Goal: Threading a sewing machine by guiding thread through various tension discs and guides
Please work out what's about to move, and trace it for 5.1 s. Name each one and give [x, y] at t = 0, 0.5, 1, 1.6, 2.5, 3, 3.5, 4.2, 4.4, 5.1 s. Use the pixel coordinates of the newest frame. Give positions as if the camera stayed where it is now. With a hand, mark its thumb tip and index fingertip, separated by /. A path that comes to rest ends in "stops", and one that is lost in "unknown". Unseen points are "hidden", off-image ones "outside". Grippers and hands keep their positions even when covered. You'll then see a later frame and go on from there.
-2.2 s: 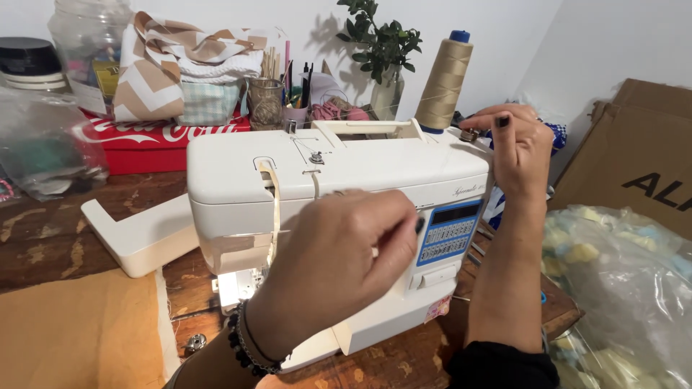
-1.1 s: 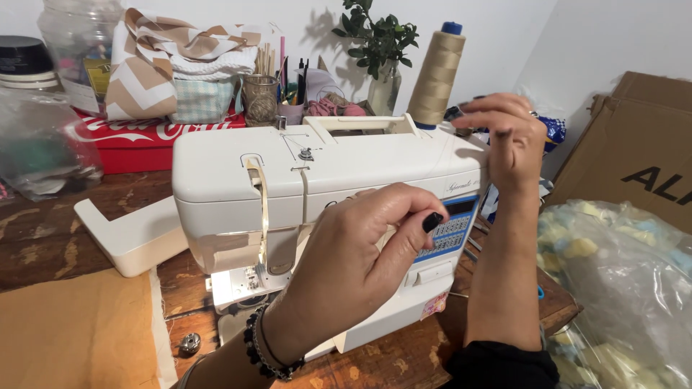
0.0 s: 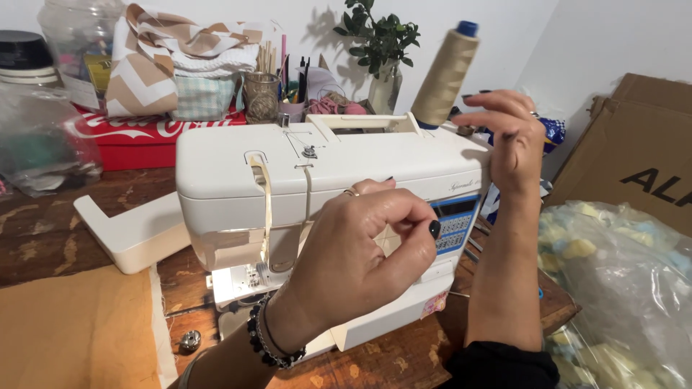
left hand: [424, 232]/[425, 243] [421, 231]/[423, 242] [424, 236]/[425, 244] [424, 240]/[425, 250] [423, 233]/[422, 243] [422, 232]/[421, 243] [423, 240]/[418, 254] [427, 248]/[425, 261] [426, 251]/[423, 262] [428, 257]/[419, 273]
right hand: [513, 126]/[460, 121] [512, 127]/[472, 124] [507, 129]/[465, 122] [511, 129]/[474, 128] [516, 125]/[464, 119] [509, 125]/[469, 126] [514, 122]/[463, 120] [515, 120]/[469, 122] [509, 123]/[467, 124] [507, 122]/[462, 123]

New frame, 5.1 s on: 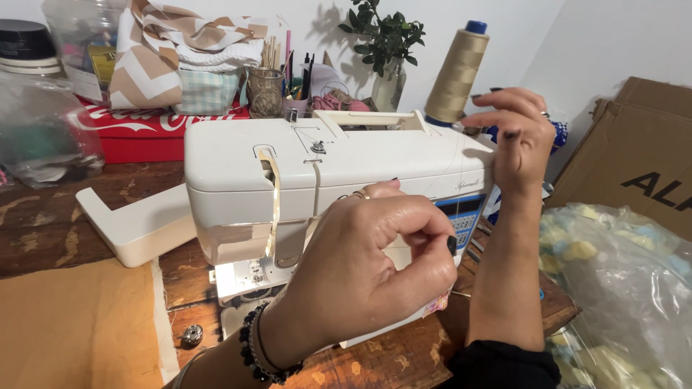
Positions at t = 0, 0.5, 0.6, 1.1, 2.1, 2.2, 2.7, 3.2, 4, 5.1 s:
beige thread strand: [460, 184] [467, 197] [468, 199] [469, 199] [486, 194] [529, 219] [498, 245] [481, 189] [537, 276] [460, 168]
left hand: [440, 255]/[431, 272] [450, 275]/[447, 290] [452, 282]/[448, 296] [451, 283]/[450, 295] [495, 269]/[541, 269] [570, 302]/[619, 305] [490, 321]/[509, 347] [456, 253]/[477, 250] [628, 333]/[666, 323] [426, 223]/[434, 220]

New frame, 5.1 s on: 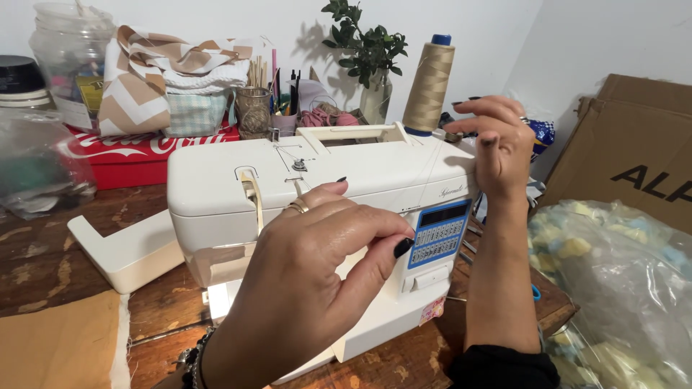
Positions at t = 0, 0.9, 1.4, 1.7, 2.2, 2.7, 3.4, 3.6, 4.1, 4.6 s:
beige thread strand: [426, 186] [488, 255] [439, 196] [443, 183] [505, 239] [437, 200] [419, 178] [465, 205] [449, 235] [427, 192]
left hand: [396, 242]/[405, 238] [535, 337]/[521, 341] [403, 255]/[417, 254] [415, 234]/[434, 227] [568, 319]/[584, 319] [420, 256]/[426, 262] [391, 221]/[393, 222] [480, 276]/[495, 276] [453, 319]/[440, 321] [405, 251]/[405, 253]

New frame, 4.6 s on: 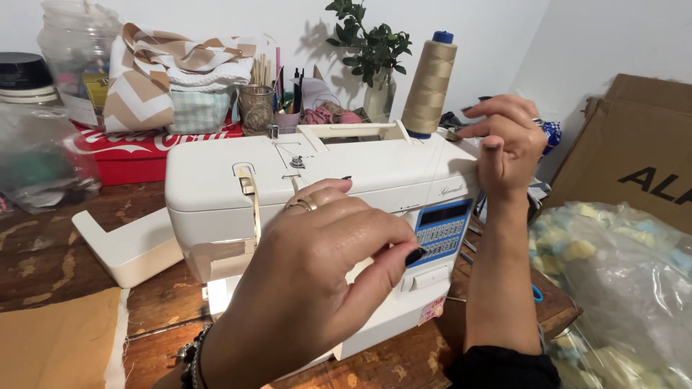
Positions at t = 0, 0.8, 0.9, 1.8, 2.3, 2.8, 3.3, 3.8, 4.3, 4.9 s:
beige thread strand: [430, 189] [507, 237] [484, 242] [425, 190] [489, 215] [462, 229] [440, 199] [439, 199] [433, 198] [415, 180]
left hand: [407, 248]/[407, 250] [556, 330]/[584, 328] [536, 341]/[519, 343] [393, 246]/[392, 251] [516, 303]/[541, 290] [461, 322]/[446, 326] [414, 264]/[420, 264] [410, 262]/[418, 265] [408, 259]/[413, 263] [382, 230]/[385, 227]

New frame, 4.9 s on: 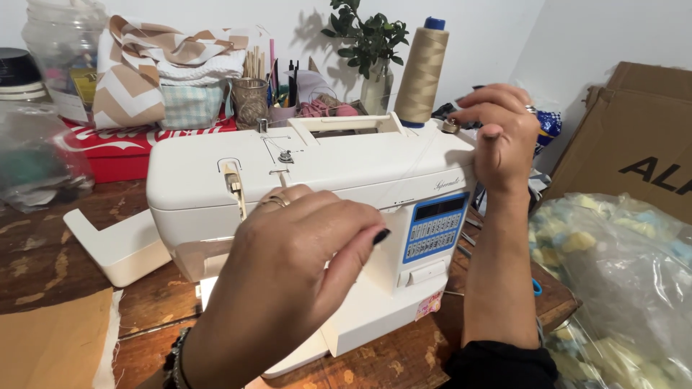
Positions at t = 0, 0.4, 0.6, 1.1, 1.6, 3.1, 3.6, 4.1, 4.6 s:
beige thread strand: [409, 178] [516, 212] [487, 239] [438, 210] [413, 177] [421, 178] [410, 169] [419, 166] [498, 208]
left hand: [374, 233]/[377, 230] [571, 337]/[600, 303] [522, 344]/[528, 360] [424, 281]/[418, 290] [384, 228]/[389, 227] [391, 231]/[387, 238] [379, 213]/[373, 225] [390, 217]/[395, 219] [540, 281]/[555, 297]

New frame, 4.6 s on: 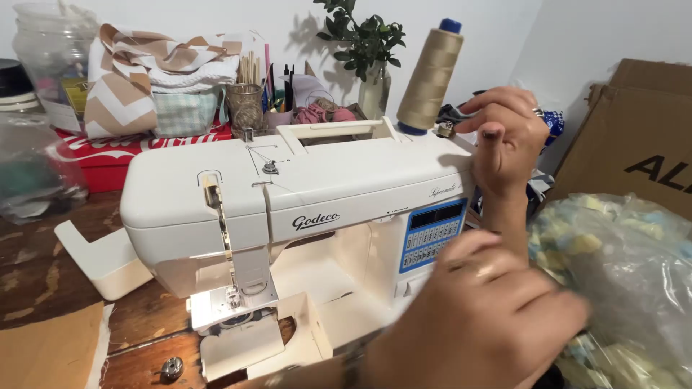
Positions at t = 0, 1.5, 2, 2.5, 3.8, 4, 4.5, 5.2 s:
beige thread strand: [497, 221] hidden hidden hidden [454, 227] [439, 216] [399, 170] [340, 81]
left hand: [544, 302]/[560, 319] [380, 246]/[377, 261] unknown
right hand: [497, 124]/[456, 129] [486, 124]/[456, 121] [511, 199]/[501, 204] [504, 193]/[468, 185] [483, 125]/[439, 125] [481, 129]/[444, 130] [467, 107]/[450, 115] [515, 33]/[502, 33]

